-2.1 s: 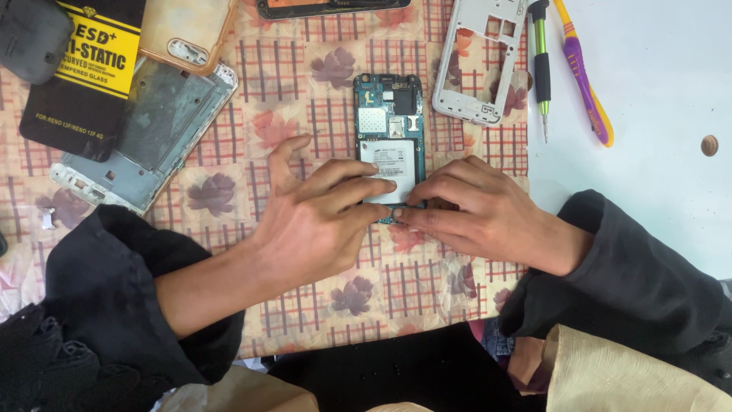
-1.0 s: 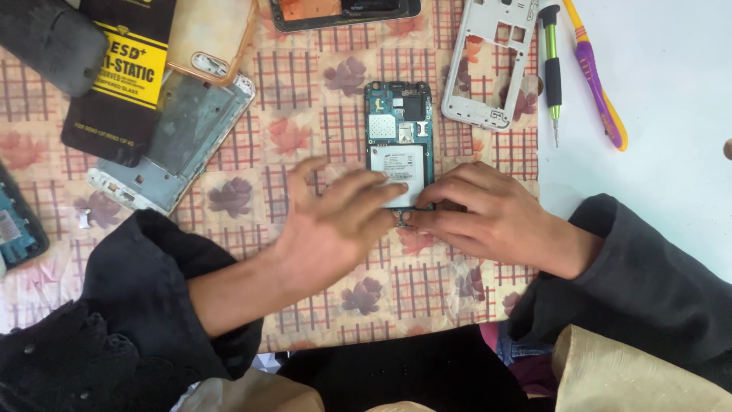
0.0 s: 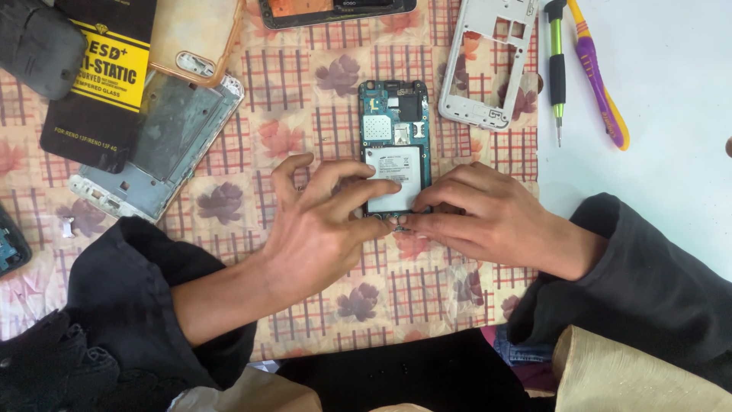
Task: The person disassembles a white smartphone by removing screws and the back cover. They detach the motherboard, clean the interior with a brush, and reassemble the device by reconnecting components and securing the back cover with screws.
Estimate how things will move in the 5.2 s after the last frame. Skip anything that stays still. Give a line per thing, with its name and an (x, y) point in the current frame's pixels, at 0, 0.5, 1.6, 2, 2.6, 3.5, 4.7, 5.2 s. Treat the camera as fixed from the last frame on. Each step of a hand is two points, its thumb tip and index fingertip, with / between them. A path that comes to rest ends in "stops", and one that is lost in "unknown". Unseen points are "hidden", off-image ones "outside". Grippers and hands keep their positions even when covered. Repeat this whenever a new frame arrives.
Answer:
left hand: (359, 222)/(383, 232) (367, 220)/(376, 223) (385, 243)/(370, 240) (371, 211)/(379, 218) (369, 215)/(379, 218) (371, 225)/(375, 223) (362, 221)/(373, 226) (376, 230)/(372, 229)

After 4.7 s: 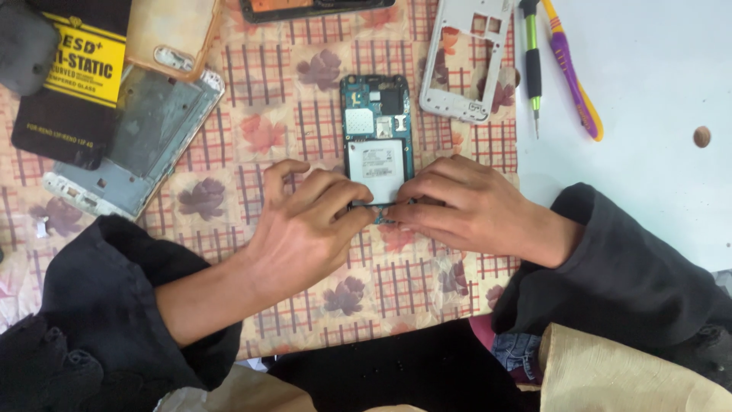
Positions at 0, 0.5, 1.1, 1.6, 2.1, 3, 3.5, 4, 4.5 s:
opened smartphone with teal circuit board: (377, 149) (376, 148) (374, 148) (375, 146) (374, 147) (380, 151) (376, 175) (376, 183) (387, 174)
white plastic phone midframe: (465, 49) (465, 49) (465, 49) (465, 49) (465, 49) (404, 129) (378, 172) (377, 181) (392, 172)
left hand: (352, 217)/(362, 222) (366, 226)/(362, 224) (351, 207)/(364, 208) (354, 211)/(366, 212) (358, 218)/(363, 218) (342, 171)/(300, 99) (371, 147)/(357, 66) (368, 171)/(358, 86) (377, 121)/(373, 116)
right hand: (403, 232)/(395, 217) (409, 228)/(398, 213) (407, 211)/(401, 206) (413, 215)/(402, 209) (415, 217)/(403, 210) (400, 220)/(395, 199) (387, 258)/(369, 230) (392, 256)/(377, 243) (386, 256)/(379, 239)

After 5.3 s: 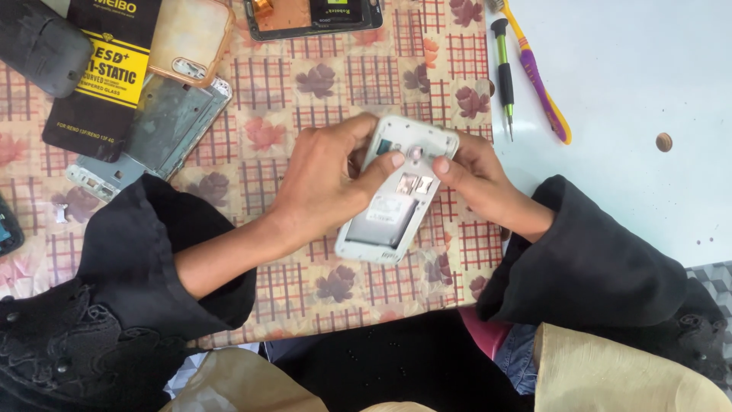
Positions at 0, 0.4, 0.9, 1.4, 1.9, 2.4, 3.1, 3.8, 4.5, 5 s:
opened smartphone with teal circuit board: (392, 197) (395, 223) (395, 209) (400, 133) (421, 92) (425, 110) (389, 149) (390, 141) stops
white plastic phone midframe: (396, 188) (399, 215) (399, 201) (403, 121) (427, 73) (435, 91) (390, 144) (389, 137) stops
green and black screwdriver: (504, 76) (504, 76) (504, 76) (504, 76) (504, 76) (504, 76) (504, 76) (505, 57) (460, 165) (469, 163)
left hand: (395, 160)/(391, 137) (410, 167)/(398, 173) (408, 154)/(401, 159) (387, 128)/(394, 133) (381, 146)/(380, 147) (394, 171)/(388, 158) (343, 197)/(358, 111) (367, 161)/(357, 129) (280, 165)/(291, 161) (395, 191)/(397, 185)
right hand: (435, 163)/(414, 157) (428, 172)/(416, 181) (432, 160)/(423, 169) (419, 164)/(408, 130) (429, 149)/(417, 120) (419, 179)/(410, 146) (451, 107)/(466, 57) (501, 72)/outside (443, 176)/(502, 138) (435, 175)/(520, 139)

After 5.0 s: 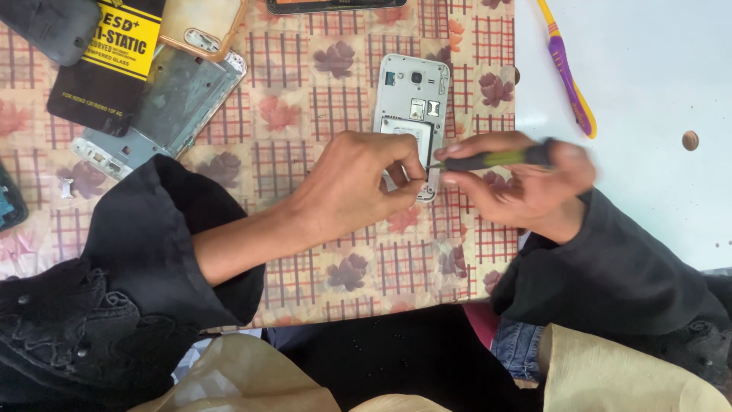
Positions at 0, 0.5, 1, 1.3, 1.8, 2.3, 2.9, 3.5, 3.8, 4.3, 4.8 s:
green and black screwdriver: (492, 159) (540, 192) (538, 191) (531, 196) (505, 196) (483, 196) (456, 188) (460, 166) (461, 177) (451, 181) (466, 189)
left hand: (407, 183)/(409, 177) (425, 184)/(428, 141) (422, 183)/(426, 139) (422, 185)/(427, 143) (420, 163)/(423, 123) (420, 159)/(426, 126) (410, 144)/(427, 126) (407, 145)/(424, 125) (387, 144)/(388, 138) (318, 172)/(338, 158) (373, 193)/(397, 178)
right hand: (450, 168)/(553, 136) (480, 206)/(499, 172) (480, 212)/(493, 173) (479, 217)/(482, 185) (581, 193)/(466, 202) (525, 201)/(447, 202) (443, 214)/(498, 183) (449, 202)/(507, 139) (440, 210)/(497, 154) (441, 214)/(493, 167) (463, 205)/(506, 175)

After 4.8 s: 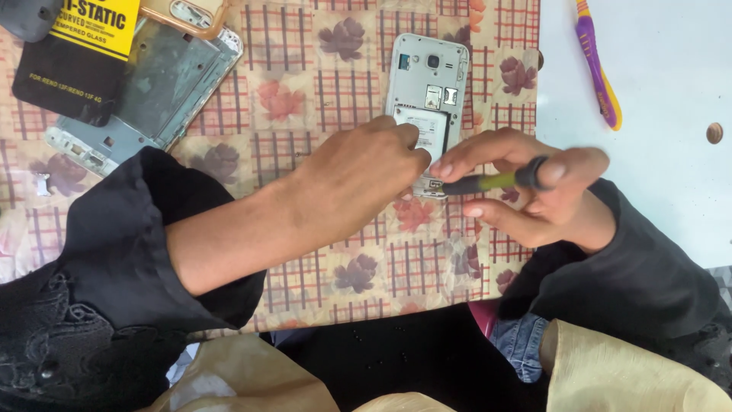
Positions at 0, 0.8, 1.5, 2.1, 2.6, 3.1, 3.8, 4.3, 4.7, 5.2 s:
green and black screwdriver: (489, 182) (488, 192) (497, 201) (492, 202) (506, 207) (501, 206) (500, 208) (536, 203) (527, 210) (525, 208)
left hand: (375, 177)/(401, 161) (416, 221)/(402, 180) (419, 222)/(407, 179) (284, 206)/(293, 153) (278, 178)/(286, 157) (373, 152)/(393, 148) (418, 176)/(416, 170) (428, 196)/(431, 167) (427, 205)/(434, 170) (427, 188)/(447, 143)
right hand: (473, 192)/(526, 163) (474, 213)/(501, 179) (457, 219)/(483, 190) (465, 228)/(509, 178) (487, 242)/(485, 196) (458, 228)/(483, 182) (467, 234)/(471, 193) (563, 233)/(498, 196) (593, 229)/(485, 192) (616, 220)/(488, 196)

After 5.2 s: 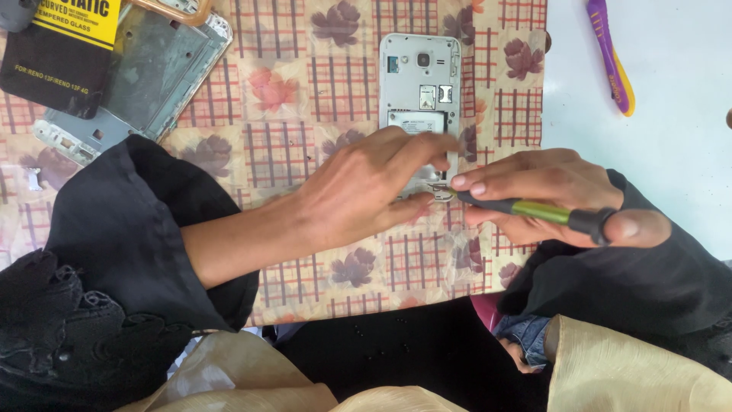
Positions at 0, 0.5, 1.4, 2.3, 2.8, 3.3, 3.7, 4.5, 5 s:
green and black screwdriver: (524, 208) (509, 205) (472, 190) (473, 209) (474, 199) (467, 194) (472, 206) (476, 201) (475, 190)
left hand: (427, 189)/(446, 144) (392, 164)/(435, 112) (387, 118)/(426, 86) (275, 140)/(278, 139) (264, 138)/(273, 138) (270, 125)/(276, 132) (269, 120)/(275, 128) (261, 116)/(270, 123) (270, 105)/(274, 113)
right hand: (614, 220)/(488, 196) (586, 203)/(470, 197) (476, 212)/(470, 174) (443, 238)/(496, 192) (444, 218)/(458, 181) (436, 226)/(486, 203) (446, 226)/(457, 196) (435, 233)/(517, 193) (444, 207)/(516, 176)

